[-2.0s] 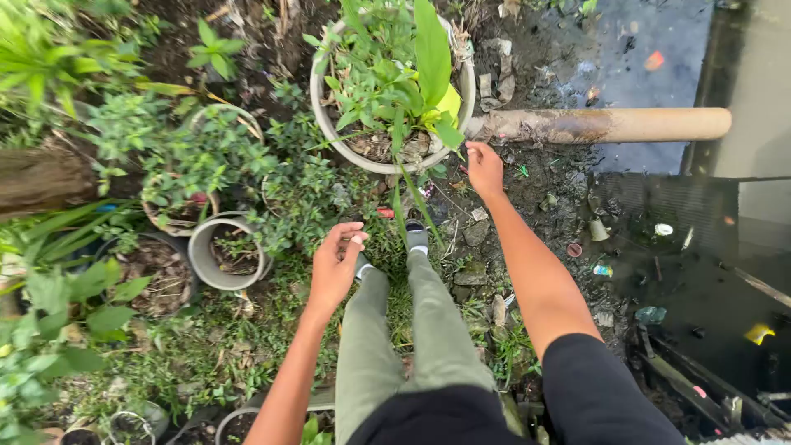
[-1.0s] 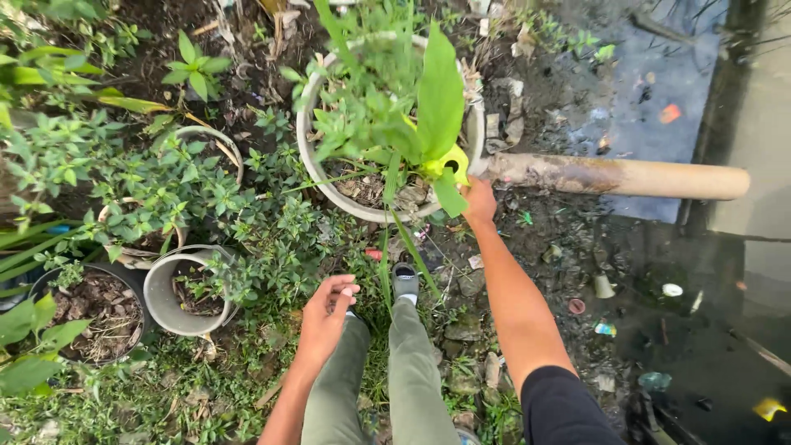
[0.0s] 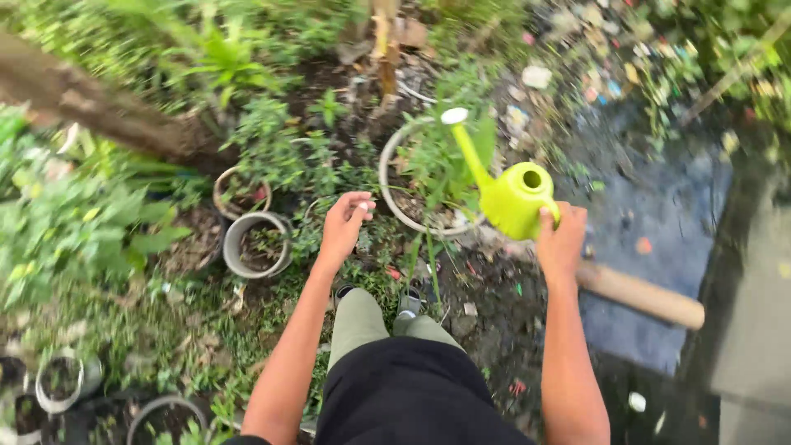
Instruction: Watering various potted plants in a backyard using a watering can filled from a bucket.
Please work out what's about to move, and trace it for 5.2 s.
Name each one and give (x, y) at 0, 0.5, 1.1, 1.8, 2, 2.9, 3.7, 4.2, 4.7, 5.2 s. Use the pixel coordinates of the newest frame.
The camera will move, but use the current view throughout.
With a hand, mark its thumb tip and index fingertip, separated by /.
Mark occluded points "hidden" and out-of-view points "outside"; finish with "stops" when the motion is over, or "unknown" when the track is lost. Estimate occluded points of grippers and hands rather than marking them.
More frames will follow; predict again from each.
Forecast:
lime green watering can: (517, 200) (361, 198) (180, 276) outside outside outside outside outside outside outside
left hand: (364, 205)/(368, 196) (257, 282)/(257, 270) (122, 406)/(116, 395) outside outside outside outside outside outside outside
right hand: (545, 211)/(555, 206) (380, 185)/(388, 183) (174, 265)/(194, 261) outside outside outside outside outside outside outside

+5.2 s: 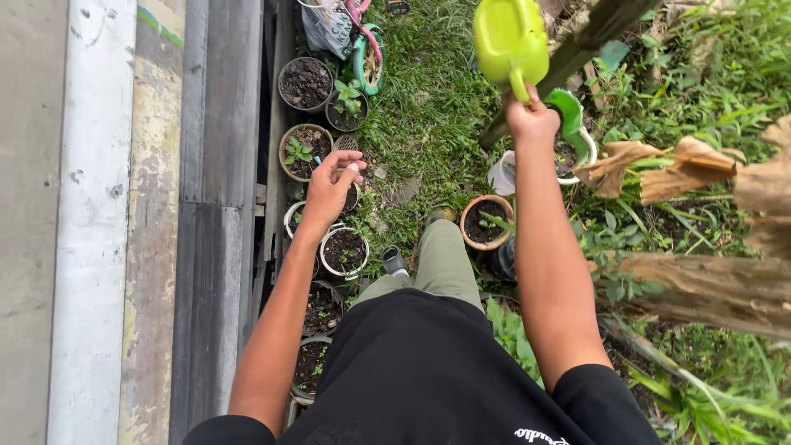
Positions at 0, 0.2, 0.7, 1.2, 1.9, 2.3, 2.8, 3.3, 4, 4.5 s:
lime green watering can: (510, 41) (517, 10) outside outside outside outside outside outside outside outside
left hand: (355, 166)/(360, 156) (360, 128)/(364, 120) outside outside outside outside outside outside outside outside
right hand: (532, 91)/(535, 94) (539, 61)/(541, 61) outside outside outside outside outside outside outside outside

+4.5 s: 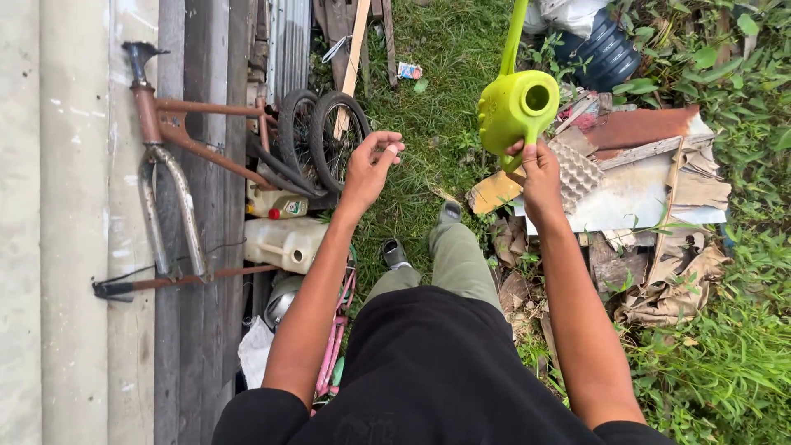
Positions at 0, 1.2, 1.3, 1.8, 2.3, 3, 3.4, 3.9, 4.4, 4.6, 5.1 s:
lime green watering can: (518, 112) outside outside outside outside outside outside outside outside outside outside
left hand: (394, 147)/(400, 137) outside outside outside outside outside outside outside outside outside outside
right hand: (531, 142)/(515, 148) outside outside outside outside outside outside outside outside outside outside

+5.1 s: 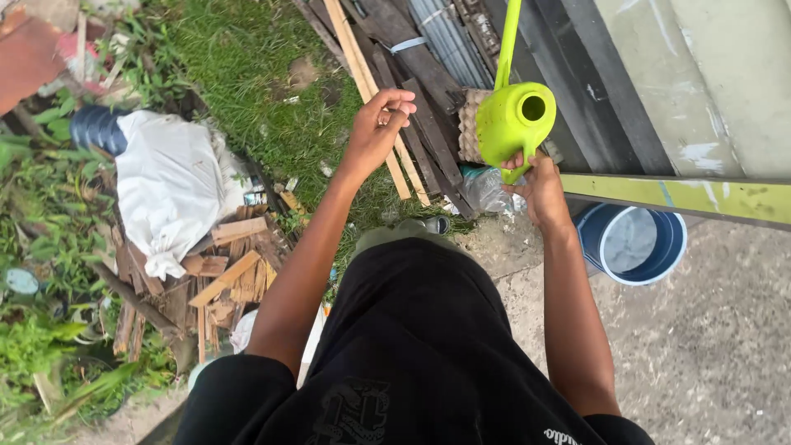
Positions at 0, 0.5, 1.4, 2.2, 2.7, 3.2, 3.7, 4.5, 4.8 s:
lime green watering can: (514, 124) (416, 188) (498, 284) (668, 317) (676, 266) (645, 250) (624, 245) (652, 254) (643, 253)
left hand: (406, 109)/(410, 97) (328, 256)/(328, 241) (420, 353)/(420, 340) (583, 352)/(584, 342) (588, 340)/(586, 331) (595, 309)/(595, 303) (600, 299)/(601, 293) (623, 298)/(621, 293) (625, 301)/(624, 296)
right hand: (533, 156)/(518, 163) (448, 218)/(438, 226) (524, 305)/(517, 312) (656, 332)/(644, 329) (646, 275)/(646, 277) (617, 260)/(619, 259) (598, 258)/(599, 260) (629, 270)/(630, 271) (628, 270)/(629, 270)

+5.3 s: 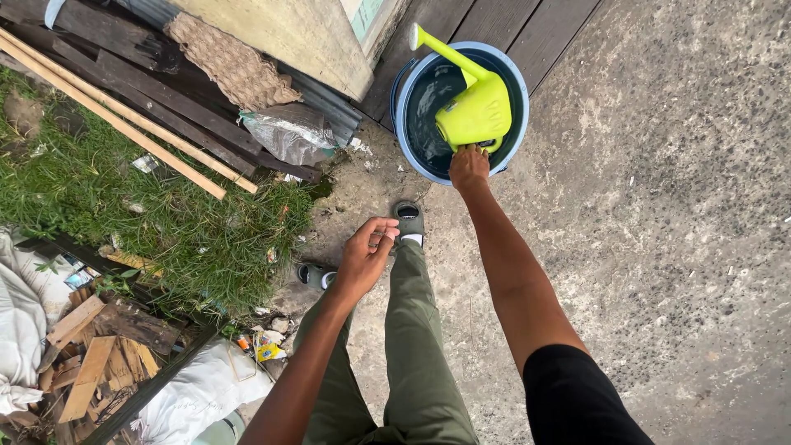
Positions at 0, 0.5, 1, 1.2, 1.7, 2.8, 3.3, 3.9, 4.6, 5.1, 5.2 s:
lime green watering can: (475, 114) (472, 115) (471, 120) (471, 120) (470, 120) (471, 125) (475, 139) (450, 208) (9, 395) outside outside
left hand: (391, 234)/(394, 224) (395, 219)/(398, 210) (393, 214)/(396, 205) (392, 213)/(396, 204) (395, 215)/(398, 207) (398, 229)/(399, 220) (381, 240)/(384, 228) (264, 283)/(265, 265) outside outside outside
right hand: (453, 154)/(461, 148) (451, 158)/(458, 151) (448, 161)/(453, 154) (447, 162)/(453, 156) (447, 163)/(452, 156) (456, 157)/(465, 162) (487, 159)/(490, 160) (494, 215)/(496, 204) outside/(84, 359) outside outside

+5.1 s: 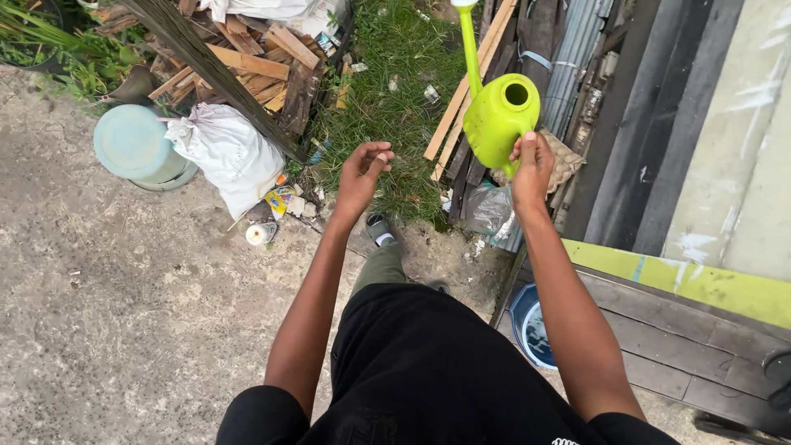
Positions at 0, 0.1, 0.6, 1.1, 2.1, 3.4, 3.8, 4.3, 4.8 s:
lime green watering can: (502, 120) (492, 100) (443, 48) outside outside outside outside outside outside
left hand: (383, 155)/(388, 145) (372, 143)/(377, 132) (344, 99)/(347, 88) (356, 38)/(361, 27) outside outside outside outside outside
right hand: (529, 133)/(516, 149) (523, 112)/(509, 130) (476, 51)/(468, 75) outside/(486, 21) outside outside outside outside outside

